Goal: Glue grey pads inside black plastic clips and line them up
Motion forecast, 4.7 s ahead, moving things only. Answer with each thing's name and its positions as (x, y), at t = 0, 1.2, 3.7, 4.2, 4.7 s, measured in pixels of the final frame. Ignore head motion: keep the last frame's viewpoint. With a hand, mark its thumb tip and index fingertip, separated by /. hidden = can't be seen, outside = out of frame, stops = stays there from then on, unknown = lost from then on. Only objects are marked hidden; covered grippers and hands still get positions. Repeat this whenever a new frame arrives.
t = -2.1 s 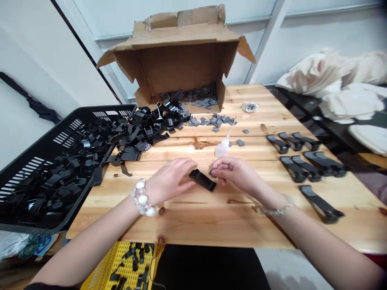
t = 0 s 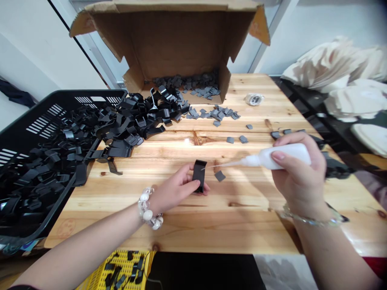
white glue bottle: (279, 157) (279, 158) (280, 163) (273, 166) (255, 157)
right hand: (270, 153)/(279, 148) (268, 155)/(280, 146) (268, 158)/(281, 151) (260, 163)/(272, 156) unknown

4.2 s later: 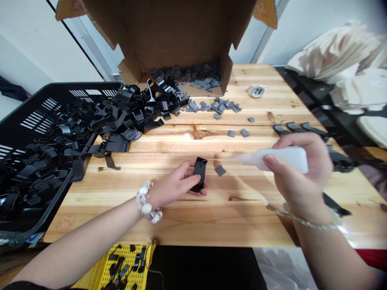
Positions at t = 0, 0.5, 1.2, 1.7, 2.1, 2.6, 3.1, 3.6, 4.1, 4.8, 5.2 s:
small grey pad: (220, 170) (220, 170) (220, 170) (220, 170) (221, 171) (217, 165) (218, 170) (214, 176) (211, 177) (216, 166) (211, 169)
white glue bottle: (278, 160) (258, 150) (239, 141) (231, 149) stops
left hand: (203, 175)/(203, 168) (203, 175)/(203, 169) (205, 176)/(203, 170) (205, 176)/(201, 169) (207, 176)/(201, 170) (209, 177)/(206, 167) (204, 173)/(201, 164) (209, 179)/(207, 168) (205, 177)/(205, 166) (208, 179)/(208, 170) (209, 183)/(212, 174)

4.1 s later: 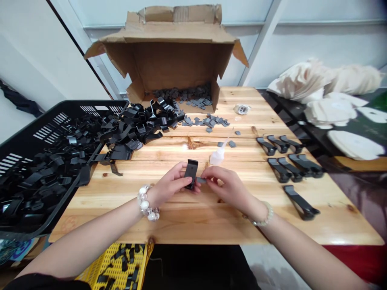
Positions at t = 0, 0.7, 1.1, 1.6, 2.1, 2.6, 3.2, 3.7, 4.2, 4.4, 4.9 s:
black plastic clip: (190, 174) (194, 177) (196, 180) (196, 181) (196, 181) (196, 185) (196, 185) (196, 185) (195, 190) (195, 190) (195, 194)
small grey pad: (201, 180) (205, 170) (201, 174) (201, 175) (201, 176) hidden hidden hidden hidden hidden hidden
left hand: (195, 179)/(196, 171) (198, 181)/(199, 174) (199, 185)/(202, 178) (199, 186)/(202, 179) (199, 187)/(202, 180) (198, 191)/(202, 180) (199, 191)/(203, 183) (199, 190)/(203, 183) (198, 181)/(200, 178) (198, 181)/(198, 179) (201, 185)/(196, 184)
right hand: (208, 180)/(202, 180) (207, 172)/(209, 173) (204, 175)/(207, 178) (204, 177)/(207, 179) (204, 176)/(206, 179) (204, 177)/(209, 178) (202, 180)/(206, 178) (201, 181)/(208, 177) (200, 182)/(201, 175) (200, 183)/(201, 176) (198, 183)/(200, 179)

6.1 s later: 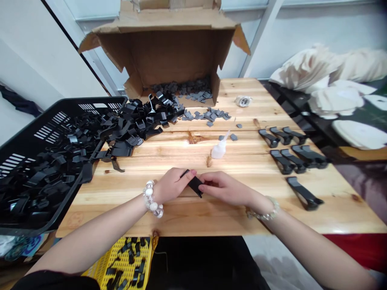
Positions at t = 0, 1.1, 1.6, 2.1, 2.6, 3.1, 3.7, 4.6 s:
black plastic clip: (193, 183) (331, 192) (325, 190) (319, 188) (312, 185) stops
black plastic clip: hidden hidden hidden hidden (142, 143) (181, 161) (177, 168) (186, 169)
small grey pad: hidden hidden hidden hidden hidden hidden (229, 122) (204, 168)
left hand: (196, 171)/(187, 186) (193, 169)/(191, 186) (194, 167)/(193, 185) (137, 145)/(145, 134) (135, 141)/(145, 136) (176, 162)/(184, 161) (181, 159)/(185, 157) (187, 167)/(189, 156)
right hand: (199, 188)/(203, 195) (337, 189)/(330, 205) unknown

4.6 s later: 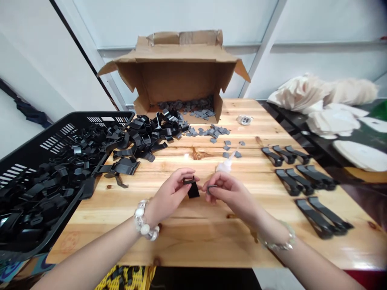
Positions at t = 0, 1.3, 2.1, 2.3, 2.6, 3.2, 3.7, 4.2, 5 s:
white glue bottle: (224, 168) (224, 168) (224, 168) (224, 168) (224, 168) (224, 168) (224, 168) (232, 162) (253, 169)
black plastic clip: (192, 188) (184, 171) (191, 179) (191, 179) (191, 179) (189, 180) (190, 179) (188, 181) (186, 177)
small grey pad: (211, 188) (208, 186) (202, 194) (202, 192) (205, 191) (204, 194) hidden hidden hidden
left hand: (192, 185)/(195, 174) (188, 174)/(196, 175) (199, 191)/(200, 187) (197, 188)/(201, 187) (201, 193)/(201, 186) (199, 191)/(199, 188) (196, 184)/(198, 185) (195, 183)/(195, 183) (192, 180)/(191, 185)
right hand: (206, 189)/(210, 188) (206, 188)/(199, 180) (205, 196)/(205, 197) (204, 194)/(204, 192) (204, 191)/(206, 189) (203, 195)/(205, 194) (245, 160)/(247, 156) (227, 164)/(227, 169) (240, 170)/(251, 175)

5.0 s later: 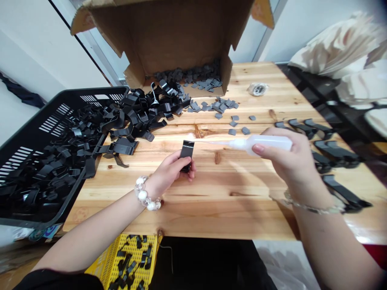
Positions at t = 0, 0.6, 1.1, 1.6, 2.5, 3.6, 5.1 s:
white glue bottle: (265, 145) (259, 149) (260, 150) (269, 144) (306, 137) (268, 155) (261, 160)
black plastic clip: (186, 155) (187, 155) (188, 156) (187, 156) (202, 176) (201, 188) (201, 186)
left hand: (193, 159)/(193, 164) (193, 159)/(192, 163) (194, 159)/(194, 163) (194, 159)/(193, 163) (200, 176)/(206, 168) (204, 196)/(208, 178) (202, 194)/(203, 179)
right hand: (249, 147)/(262, 152) (244, 154)/(255, 156) (244, 155)/(255, 157) (257, 145)/(265, 148) (293, 127)/(295, 131) (252, 146)/(259, 149) (244, 153)/(248, 151)

